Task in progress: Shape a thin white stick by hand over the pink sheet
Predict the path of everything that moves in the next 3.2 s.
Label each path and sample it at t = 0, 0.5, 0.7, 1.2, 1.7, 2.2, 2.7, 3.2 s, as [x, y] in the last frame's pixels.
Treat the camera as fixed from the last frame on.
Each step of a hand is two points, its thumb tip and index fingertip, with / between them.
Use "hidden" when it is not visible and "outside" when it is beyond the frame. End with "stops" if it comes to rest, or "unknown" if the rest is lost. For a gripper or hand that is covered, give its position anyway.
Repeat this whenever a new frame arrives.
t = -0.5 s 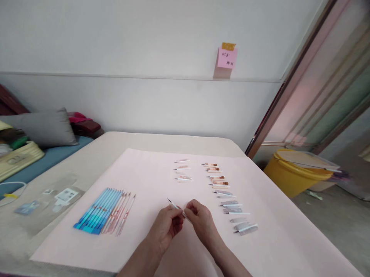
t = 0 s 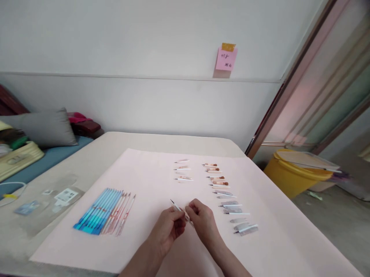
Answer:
left hand: [185, 213]/[184, 212] [187, 216]/[185, 213] [186, 211]/[185, 211] [186, 211]/[186, 211] [184, 209]/[184, 209] [184, 209]/[183, 210] [181, 206]/[179, 207] [179, 205]/[178, 206]
right hand: [189, 208]/[190, 215] [188, 210]/[183, 213] [186, 209]/[180, 212] [186, 210]/[183, 213] [184, 210]/[181, 210] [182, 211]/[178, 207] [181, 212]/[177, 209] [183, 210]/[180, 207]

